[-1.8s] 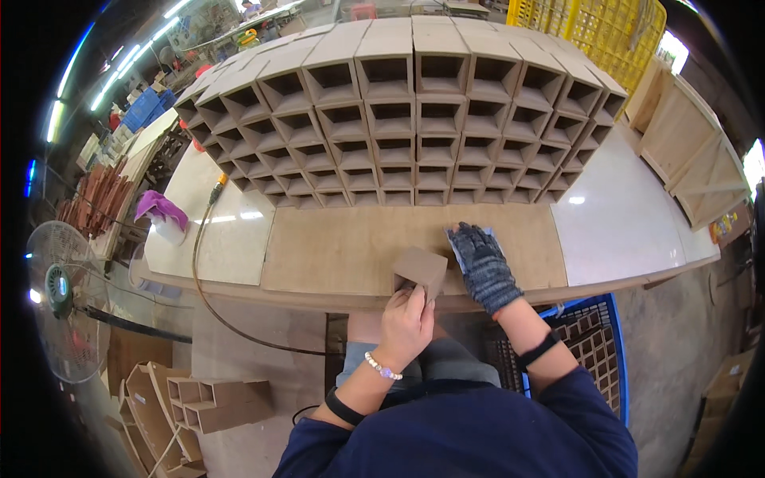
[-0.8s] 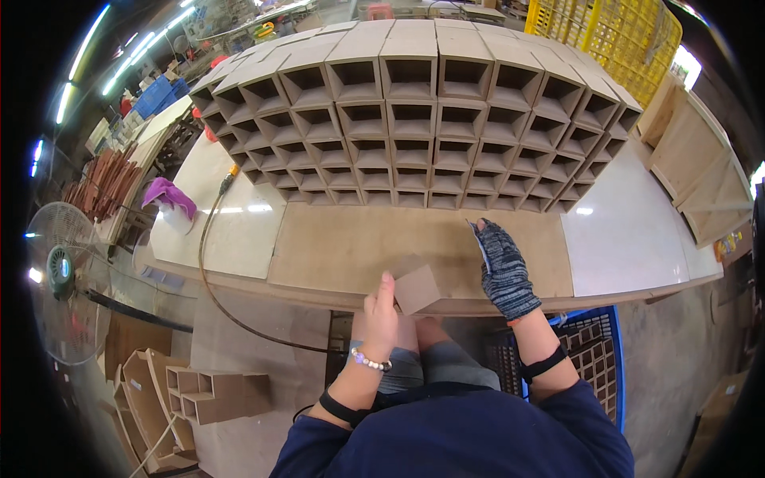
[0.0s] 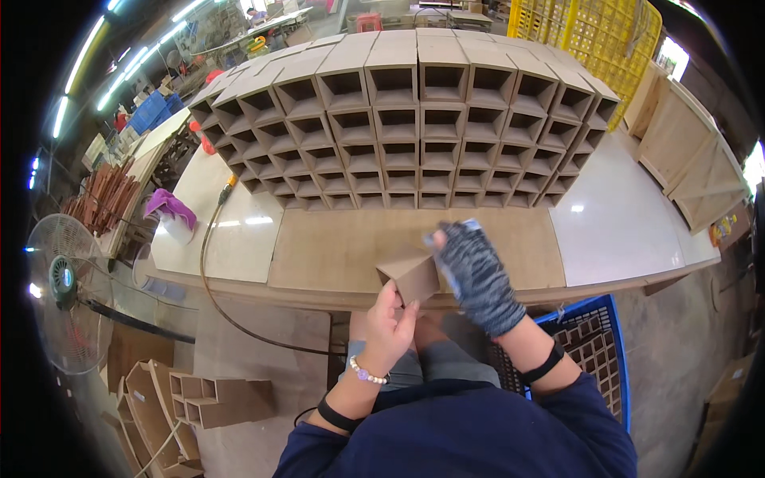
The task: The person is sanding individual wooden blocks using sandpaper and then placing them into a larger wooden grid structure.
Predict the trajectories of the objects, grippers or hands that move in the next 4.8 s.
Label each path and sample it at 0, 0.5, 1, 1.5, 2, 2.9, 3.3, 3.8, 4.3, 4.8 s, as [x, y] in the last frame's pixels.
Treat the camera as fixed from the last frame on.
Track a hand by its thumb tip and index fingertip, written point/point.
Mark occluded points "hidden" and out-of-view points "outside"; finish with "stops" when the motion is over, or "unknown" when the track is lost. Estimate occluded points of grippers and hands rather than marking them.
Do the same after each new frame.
small hollow wooden block: [410, 278] [394, 288] [394, 296] [421, 311] [408, 295] [399, 288] [404, 290] [404, 300] [393, 297] [409, 309]
blue and white sandpaper: [449, 253] [433, 296] [433, 298] [453, 280] [465, 257] [454, 261] [449, 264] [446, 274] [437, 296] [451, 270]
left hand: [416, 306]/[407, 278] [376, 294]/[389, 284] [381, 293]/[399, 290] [390, 292]/[405, 290] [393, 294]/[402, 283] [381, 321]/[381, 284] [389, 324]/[388, 288] [365, 291]/[391, 278] [380, 298]/[392, 284] [382, 299]/[397, 287]
right hand: [447, 261]/[437, 238] [431, 323]/[406, 306] [430, 319]/[407, 306] [446, 297]/[431, 281] [476, 272]/[459, 242] [448, 269]/[443, 238] [452, 274]/[442, 242] [448, 294]/[432, 265] [427, 316]/[413, 296] [446, 286]/[432, 260]

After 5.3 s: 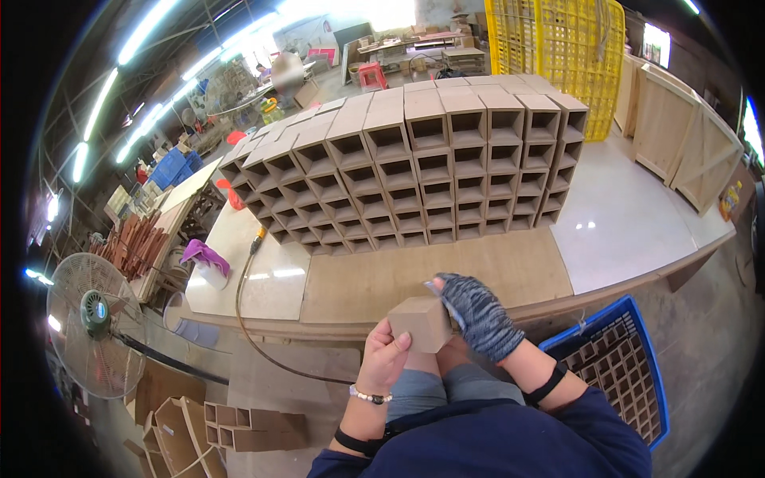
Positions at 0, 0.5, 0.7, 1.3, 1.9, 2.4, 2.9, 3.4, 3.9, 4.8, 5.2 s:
small hollow wooden block: [420, 324] [417, 321] [411, 315] [420, 325] [410, 312] [420, 326] [428, 334] [410, 311] [400, 309] [410, 308] [419, 308]
blue and white sandpaper: [448, 299] [459, 293] [461, 284] [465, 278] [459, 293] [461, 266] [465, 271] [448, 288] [439, 304] [444, 296] [486, 266]
left hand: [408, 337]/[410, 311] [402, 339]/[403, 314] [394, 333]/[396, 307] [406, 327]/[412, 310] [382, 326]/[393, 303] [385, 331]/[408, 314] [387, 337]/[407, 315] [418, 334]/[417, 307] [428, 332]/[424, 326] [428, 334]/[425, 323] [423, 340]/[425, 327]
right hand: [448, 308]/[433, 288] [460, 300]/[442, 277] [476, 296]/[457, 267] [449, 300]/[432, 284] [472, 304]/[450, 278] [458, 285]/[442, 268] [463, 284]/[448, 261] [463, 306]/[442, 276] [431, 326]/[413, 301] [444, 305]/[430, 281] [494, 279]/[479, 250]

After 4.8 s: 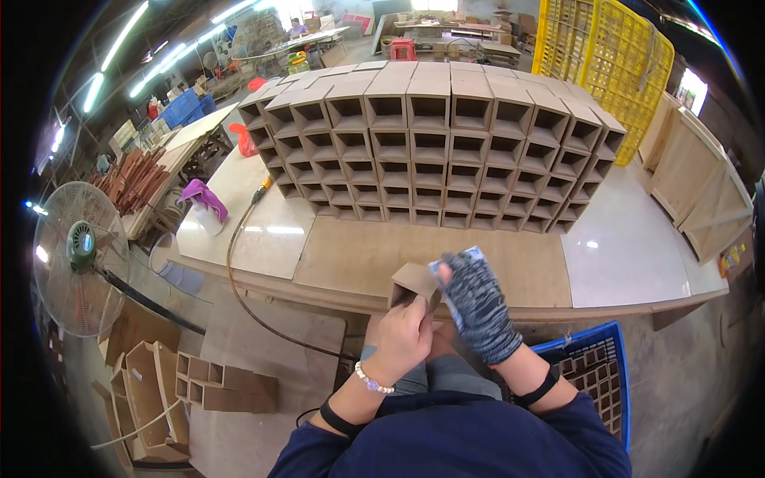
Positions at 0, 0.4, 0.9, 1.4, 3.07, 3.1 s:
small hollow wooden block: [415, 287] [424, 288] [294, 301] [209, 368] [224, 379] [224, 379]
blue and white sandpaper: [454, 281] [496, 260] [495, 272] [491, 271] [498, 274] [498, 274]
left hand: [430, 318]/[429, 306] [424, 322]/[429, 310] [300, 325]/[296, 319] [216, 369]/[209, 365] [258, 356]/[246, 339] [262, 359]/[251, 344]
right hand: [451, 291]/[443, 263] [501, 274]/[492, 242] [499, 278]/[489, 258] [502, 279]/[488, 258] stops

